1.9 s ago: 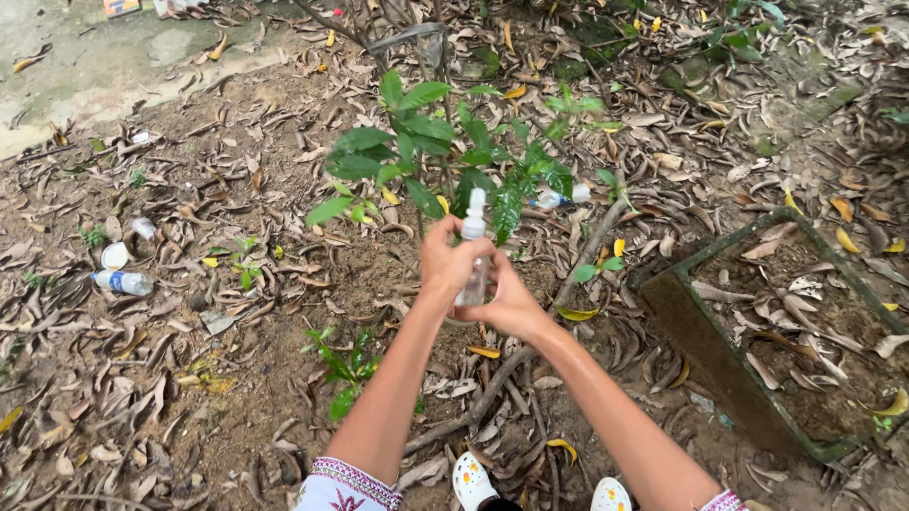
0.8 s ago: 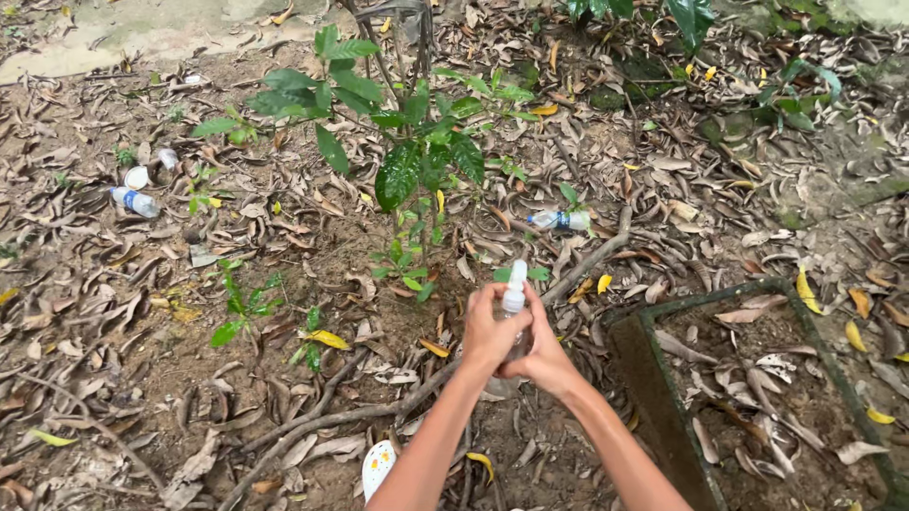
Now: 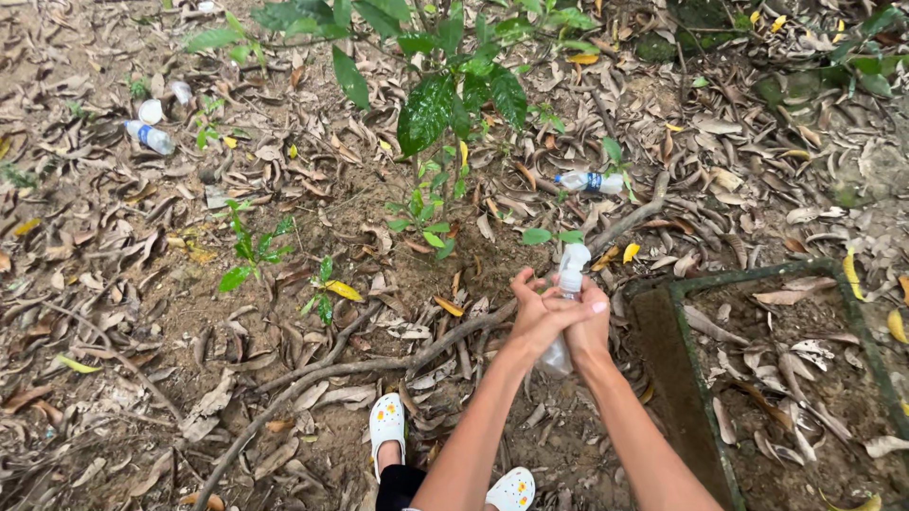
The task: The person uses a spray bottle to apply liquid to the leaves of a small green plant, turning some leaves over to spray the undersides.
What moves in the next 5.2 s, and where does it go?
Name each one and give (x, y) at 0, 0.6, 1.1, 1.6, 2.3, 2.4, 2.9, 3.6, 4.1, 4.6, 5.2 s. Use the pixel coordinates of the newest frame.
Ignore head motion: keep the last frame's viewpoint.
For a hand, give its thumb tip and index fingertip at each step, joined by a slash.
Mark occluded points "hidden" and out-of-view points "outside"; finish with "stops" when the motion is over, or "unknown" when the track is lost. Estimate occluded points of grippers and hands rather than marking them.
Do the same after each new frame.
clear spray bottle with white nozzle: (562, 319) (564, 324) (568, 310) (575, 319) (576, 321) (573, 318) (576, 323) (595, 327) (596, 323) (601, 323) (584, 327)
left hand: (594, 308)/(523, 272) (525, 304)/(515, 308) (465, 272)/(464, 261) (505, 260)/(500, 240) (524, 253)/(523, 237) stops
right hand: (547, 295)/(554, 277) (561, 278)/(564, 277) (553, 276)/(552, 269) (563, 284)/(562, 281) (564, 292)/(565, 286) (561, 288)/(562, 271) (568, 291)/(566, 286) (592, 293)/(592, 291) (596, 292)/(594, 277) (598, 292)/(598, 285) (575, 296)/(572, 289)

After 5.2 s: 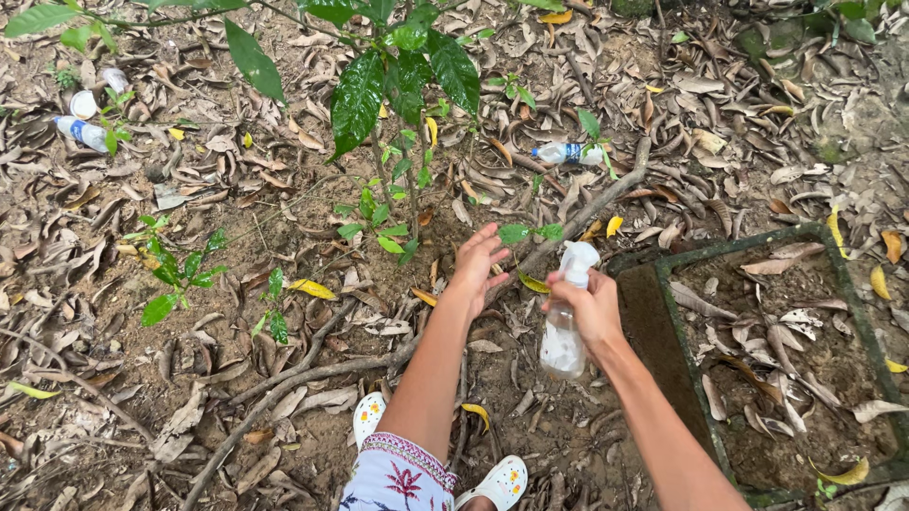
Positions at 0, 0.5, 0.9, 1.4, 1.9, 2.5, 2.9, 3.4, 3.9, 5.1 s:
clear spray bottle with white nozzle: (567, 319) (569, 317) (567, 318) (524, 313) (471, 313) (471, 319) (465, 332) (457, 350) (458, 346) (420, 311)
left hand: (494, 241)/(497, 225) (495, 240)/(497, 225) (497, 243)/(497, 227) (438, 256)/(434, 245) (384, 263)/(381, 249) (427, 244)/(428, 234) (423, 262)/(422, 244) (426, 269)/(431, 261) (423, 273)/(431, 267) (389, 239)/(390, 223)
right hand: (556, 287)/(552, 279) (561, 288)/(555, 270) (552, 290)/(548, 279) (507, 256)/(496, 261) (467, 233)/(446, 276) (496, 242)/(458, 273) (497, 261)/(460, 285) (474, 278)/(449, 309) (491, 274)/(457, 310) (422, 226)/(409, 273)

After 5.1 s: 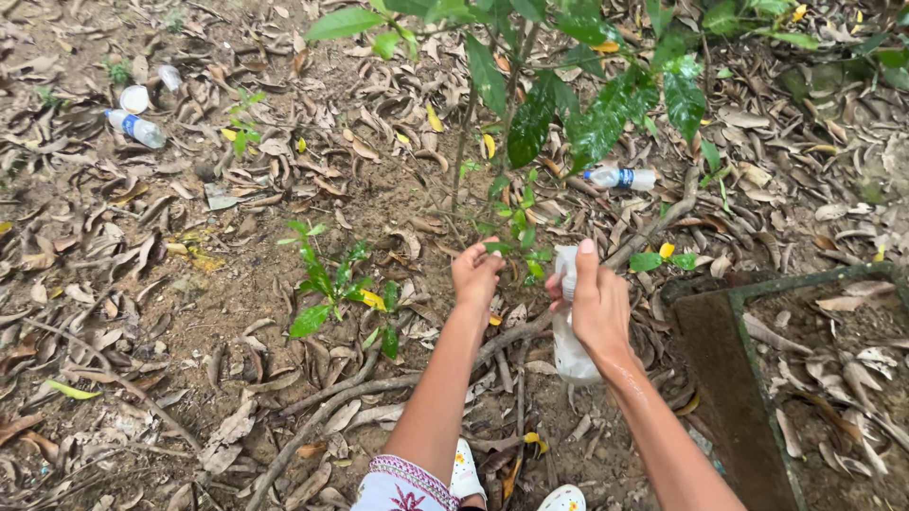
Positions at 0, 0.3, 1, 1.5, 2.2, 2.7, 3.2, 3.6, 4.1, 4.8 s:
clear spray bottle with white nozzle: (572, 324) (567, 320) (585, 315) (569, 302) (600, 336) (613, 338) (623, 330) (668, 282) (734, 263) (748, 256)
left hand: (500, 256)/(499, 240) (506, 255)/(501, 238) (506, 256)/(506, 249) (508, 265)/(508, 259) (500, 268)/(502, 261) (499, 271)/(498, 268) (483, 254)/(454, 252) (459, 247)/(441, 247) (562, 212)/(555, 210) (633, 231)/(619, 221)
right hand: (589, 241)/(551, 287) (574, 236)/(547, 286) (608, 225)/(565, 277) (584, 217)/(545, 255) (607, 250)/(576, 296) (652, 250)/(602, 278) (677, 252)/(608, 268) (721, 211)/(646, 223) (762, 190)/(706, 216) (772, 184)/(721, 227)

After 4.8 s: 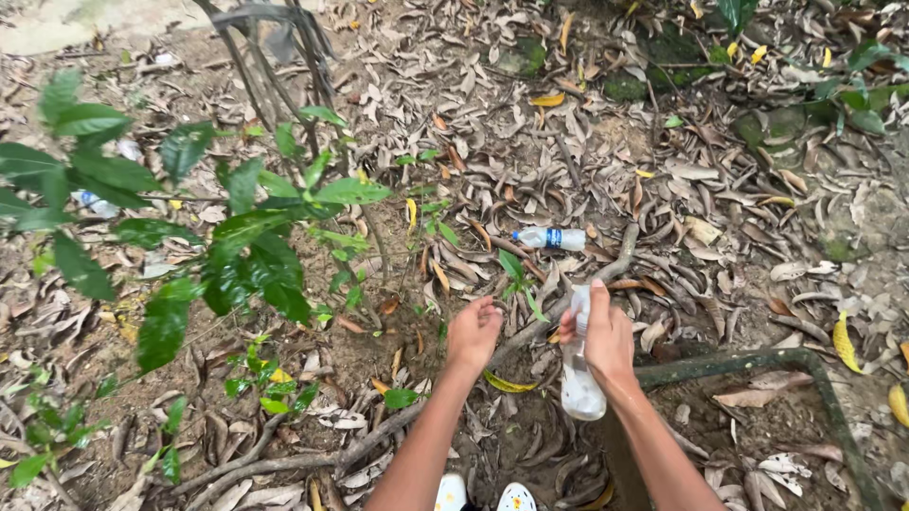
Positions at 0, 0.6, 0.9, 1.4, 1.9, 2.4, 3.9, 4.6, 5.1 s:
clear spray bottle with white nozzle: (581, 362) (575, 361) (568, 358) (567, 357) (579, 385) (585, 404) (559, 357) (518, 302) (522, 331)
left hand: (495, 314)/(488, 300) (518, 307)/(505, 290) (510, 269)/(519, 277) (519, 269)/(538, 277) (517, 279)/(525, 282) (532, 318)/(532, 300) (472, 304)/(456, 282) (440, 273)/(437, 249) (447, 286)/(447, 280)
right hand: (603, 281)/(563, 323) (599, 293)/(559, 321) (598, 286)/(554, 314) (605, 290)/(560, 325) (616, 317)/(569, 347) (609, 335)/(571, 361) (582, 285)/(541, 313) (517, 222)/(496, 271) (524, 259)/(501, 297)

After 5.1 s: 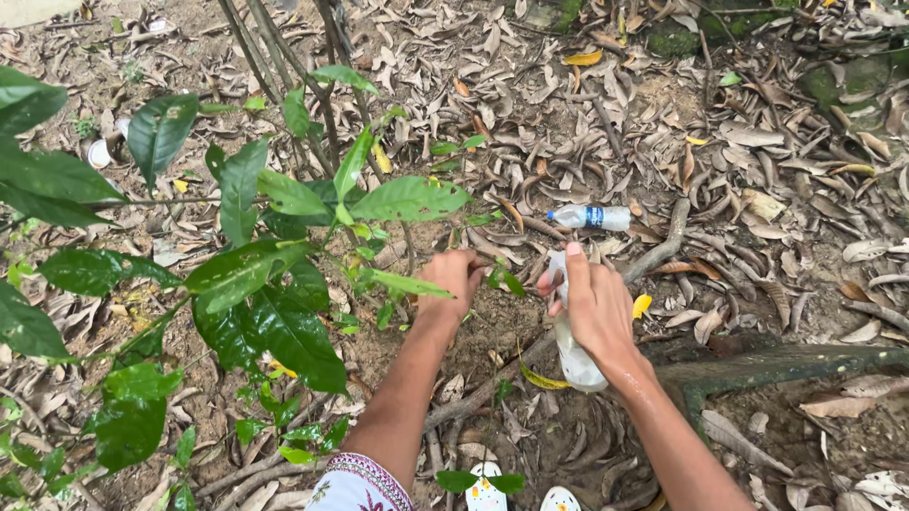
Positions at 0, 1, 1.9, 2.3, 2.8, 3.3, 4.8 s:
clear spray bottle with white nozzle: (574, 329) (572, 367) (550, 327) (547, 325) (550, 331) (554, 344) (445, 334)
left hand: (480, 274)/(480, 268) (470, 290)/(477, 256) (458, 256)/(460, 251) (465, 272)/(463, 266) (469, 280)/(466, 273) (432, 273)/(428, 250) (395, 299)/(392, 296)
right hand: (576, 246)/(546, 289) (583, 278)/(551, 326) (543, 236)/(511, 281) (548, 234)/(520, 291) (559, 242)/(519, 287) (559, 253)/(519, 295) (428, 274)/(422, 309)

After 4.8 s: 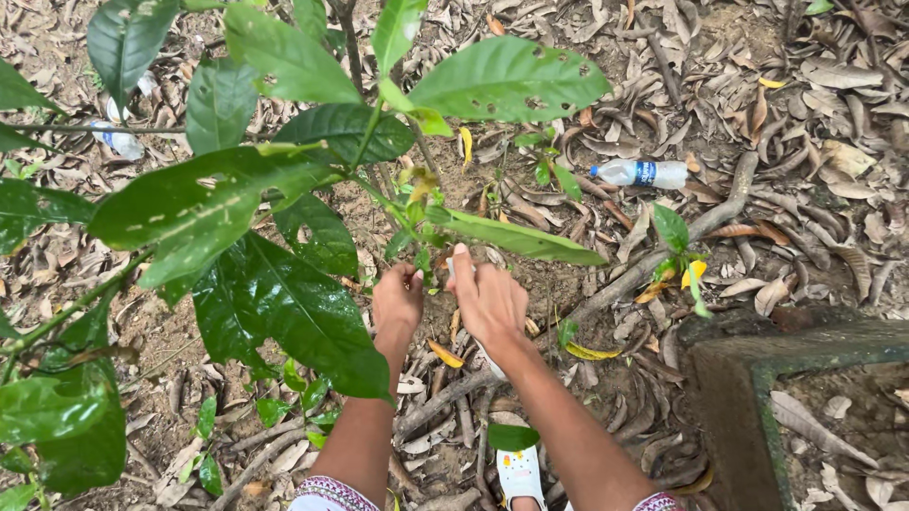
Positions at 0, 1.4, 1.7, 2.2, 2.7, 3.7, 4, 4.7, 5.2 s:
clear spray bottle with white nozzle: (480, 321) (473, 320) (456, 324) (456, 322) (477, 332) (461, 294) (466, 296) (487, 327) (489, 340)
left hand: (418, 276)/(415, 272) (409, 274)/(401, 267) (390, 270)/(379, 262) (392, 284)/(385, 282) (375, 268)/(365, 260) (420, 317)/(380, 268) (421, 317)/(381, 268) (412, 303)/(377, 277) (414, 312)/(390, 290)
right hand: (462, 250)/(453, 290) (467, 251)/(454, 291) (441, 259)/(450, 297) (452, 252)/(439, 304) (473, 246)/(454, 292) (438, 234)/(435, 274) (452, 235)/(439, 275) (525, 265)/(473, 299) (536, 272)/(498, 300)

